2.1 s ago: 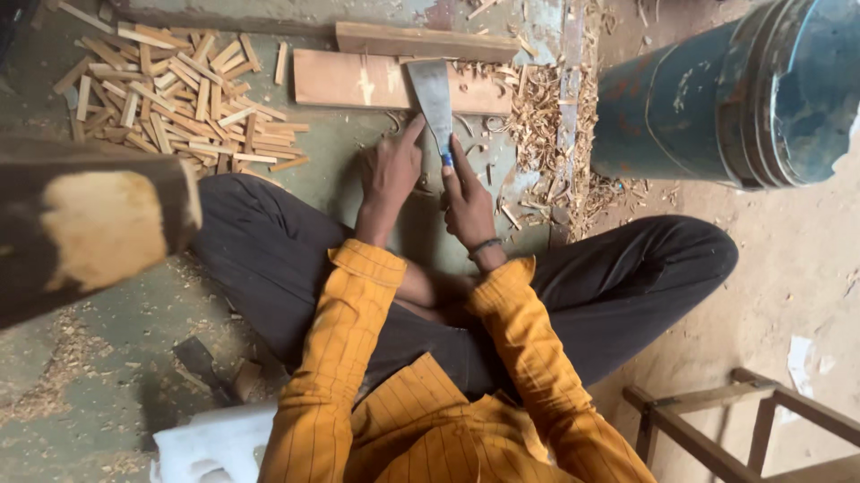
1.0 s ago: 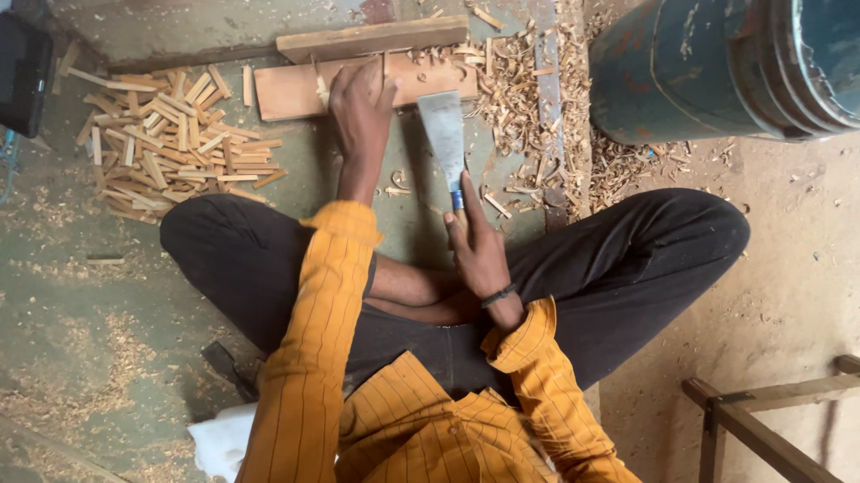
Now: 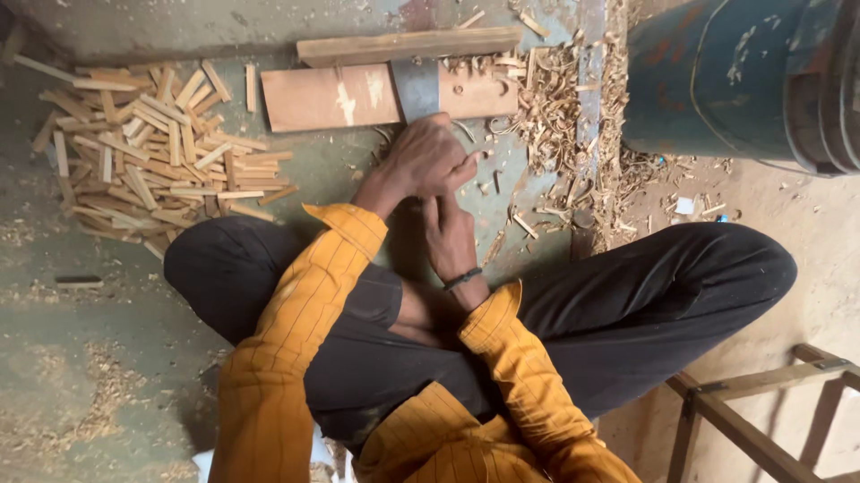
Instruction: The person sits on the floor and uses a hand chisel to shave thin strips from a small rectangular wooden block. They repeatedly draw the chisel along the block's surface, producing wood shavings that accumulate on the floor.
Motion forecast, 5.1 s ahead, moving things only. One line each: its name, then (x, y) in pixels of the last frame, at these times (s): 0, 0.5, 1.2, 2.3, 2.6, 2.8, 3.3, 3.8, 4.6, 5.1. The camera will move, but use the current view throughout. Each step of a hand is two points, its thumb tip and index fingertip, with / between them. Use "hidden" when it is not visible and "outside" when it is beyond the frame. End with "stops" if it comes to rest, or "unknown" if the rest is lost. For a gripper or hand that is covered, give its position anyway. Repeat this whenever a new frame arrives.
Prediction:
wide-blade chisel with blue collar: (422, 109) (430, 147) (440, 104) (615, 177) (596, 161) (593, 165) (589, 166) (591, 165) (604, 174) (595, 166)
left hand: (472, 159)/(438, 171) (482, 199)/(447, 211) (492, 158)/(476, 164) outside (124, 100)/(86, 79) (123, 112)/(86, 107) (387, 128)/(373, 101) (400, 103)/(391, 81) (421, 97)/(416, 78) (124, 94)/(105, 74)
right hand: (427, 193)/(431, 180) (437, 235)/(439, 225) (449, 204)/(441, 191) (595, 226)/(576, 202) (579, 221)/(562, 201) (575, 222)/(563, 201) (576, 218)/(565, 200) (578, 215)/(564, 199) (590, 215)/(577, 200) (584, 210)/(573, 200)

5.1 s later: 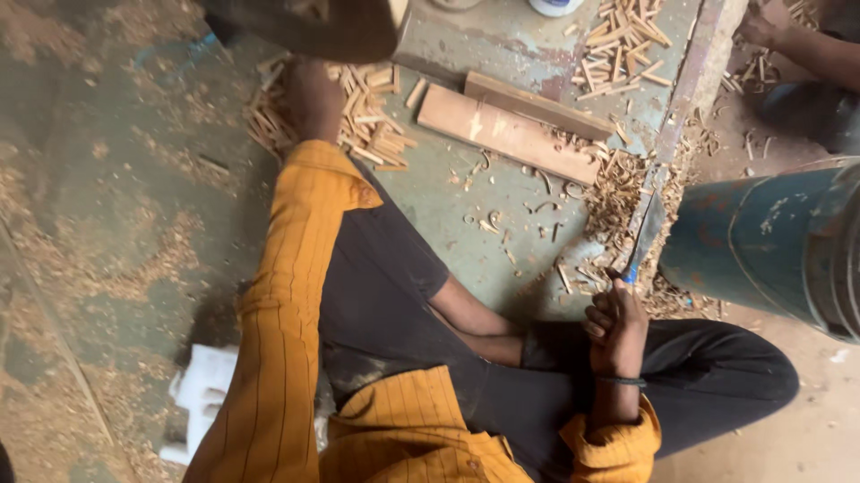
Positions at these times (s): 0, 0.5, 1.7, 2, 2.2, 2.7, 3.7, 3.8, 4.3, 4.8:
wide-blade chisel with blue collar: (638, 252) (643, 260) (630, 252) (573, 234) (516, 200) (514, 196) (520, 165) (527, 156) (588, 238) (552, 233)
left hand: (330, 71)/(327, 55) (316, 69)/(311, 56) (523, 139)/(524, 136) (522, 150)/(529, 144) (545, 248)/(518, 246) (542, 250)/(508, 250) (547, 217)/(521, 214) (560, 206)/(537, 207) (526, 146)/(519, 128) (528, 135)/(520, 136)
right hand: (619, 285)/(611, 277) (624, 291)/(612, 275) (601, 294)/(600, 281) (549, 282)/(573, 263) (502, 268)/(511, 258) (495, 263)/(491, 269) (500, 228)/(506, 223) (514, 221)/(503, 227) (573, 277)/(597, 250) (537, 272)/(565, 246)

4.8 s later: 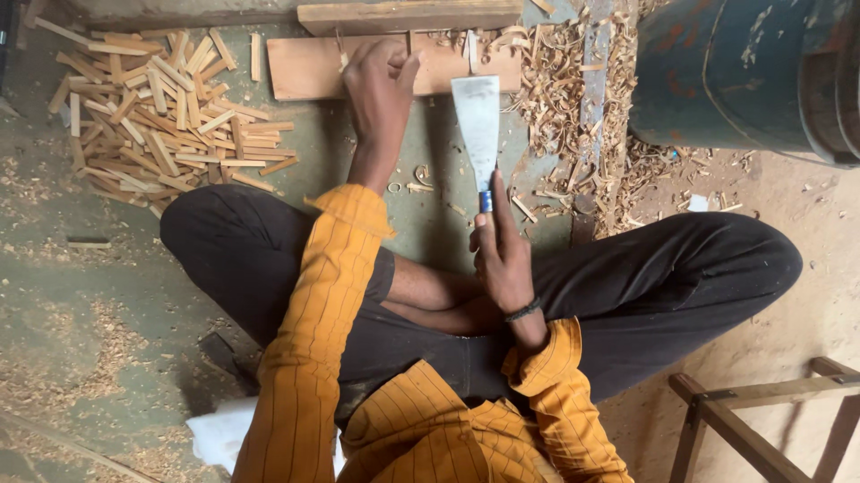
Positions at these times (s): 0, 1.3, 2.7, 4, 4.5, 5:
wide-blade chisel with blue collar: (482, 165) (443, 142) (440, 133) (493, 174) (441, 144) (442, 145)
left hand: (413, 50)/(404, 54) (494, 195)/(461, 205) (487, 183)/(456, 193) (420, 62)/(402, 71) (496, 201)/(459, 213) (497, 202)/(462, 211)
right hand: (480, 217)/(501, 173) (452, 220)/(451, 240) (446, 208)/(442, 225) (489, 225)/(509, 181) (452, 232)/(453, 238) (454, 230)/(454, 237)

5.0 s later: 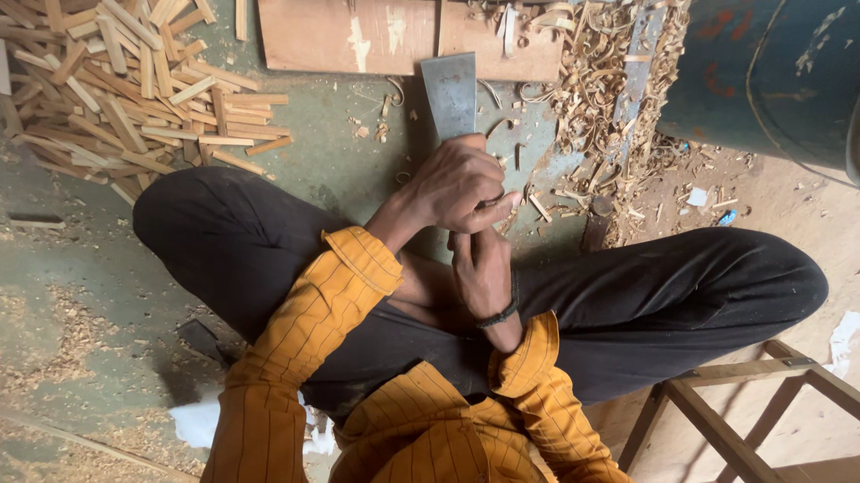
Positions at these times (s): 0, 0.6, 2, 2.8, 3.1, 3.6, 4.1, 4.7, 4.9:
wide-blade chisel with blue collar: (456, 129) (453, 107) (529, 174) (500, 170) (459, 123) (460, 112) (451, 65) (543, 158) (563, 180)
left hand: (512, 200)/(472, 205) (504, 169)/(468, 183) (423, 36)/(427, 16) (438, 32)/(433, 31) (519, 192)/(482, 197) (506, 178)/(477, 189) (493, 126)/(463, 135) (407, 41)/(437, 15) (428, 26)/(444, 18)
right hand: (461, 223)/(459, 229) (451, 203)/(455, 204) (520, 235)/(539, 186) (491, 227)/(517, 180) (463, 213)/(463, 212) (458, 202)/(461, 204) (440, 165)/(448, 150) (526, 218)/(510, 214) (546, 229)/(532, 231)

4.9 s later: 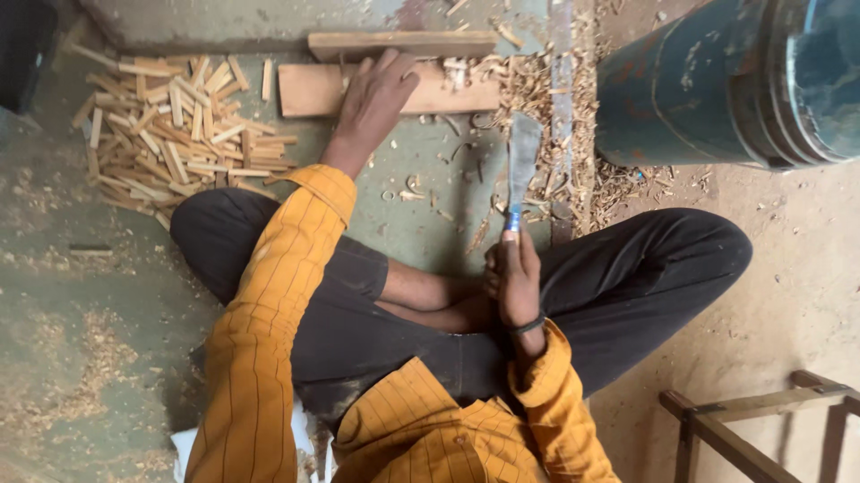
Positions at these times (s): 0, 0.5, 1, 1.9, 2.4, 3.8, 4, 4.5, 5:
wide-blade chisel with blue collar: (517, 190) (462, 185) (421, 151) (420, 115) (438, 157) (509, 188) (510, 186) (527, 182) (521, 184)
small thin wooden strip: hidden hidden hidden hidden hidden hidden hidden (267, 63) (401, 68)
left hand: (398, 90)/(409, 82) (409, 73)/(403, 68) (472, 194)/(448, 207) (470, 156)/(438, 166) (486, 201)/(455, 214) (336, 18)/(321, 21) (214, 81)/(214, 80) (277, 71)/(261, 74) (412, 79)/(405, 76)
right hand: (510, 233)/(500, 238) (460, 231)/(480, 193) (429, 229)/(430, 235) (421, 188)/(424, 187) (437, 233)/(434, 244) (503, 238)/(510, 209) (501, 231)/(509, 202) (518, 234)/(530, 201) (517, 231)/(527, 197)

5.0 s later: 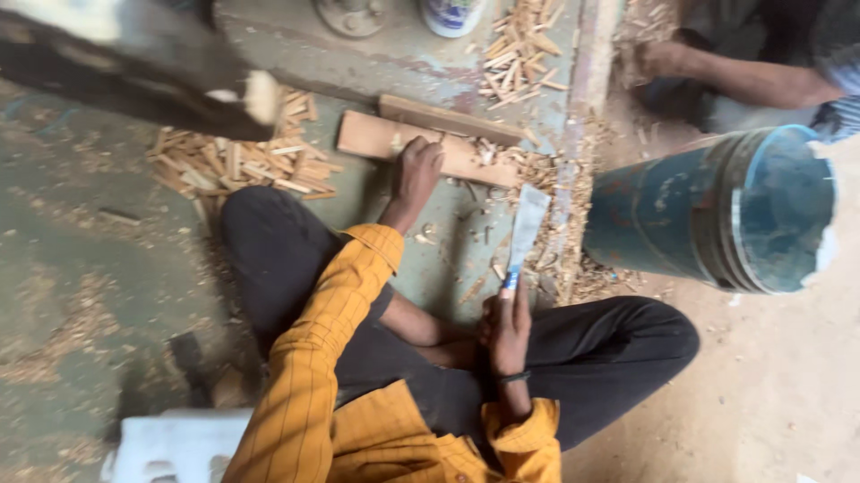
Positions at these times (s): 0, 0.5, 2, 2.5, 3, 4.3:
wide-blade chisel with blue collar: (517, 255) (509, 254) (441, 206) (442, 206) (444, 175) (447, 198)
left hand: (445, 152)/(440, 149) (435, 174)/(438, 150) (483, 252)/(447, 256) (481, 253)/(449, 257) (479, 217)/(446, 222) (477, 247)/(449, 248)
right hand: (507, 294)/(520, 268) (498, 296)/(512, 269) (439, 270)/(432, 279) (438, 271)/(435, 278) (436, 236)/(436, 236) (435, 260)/(438, 258)

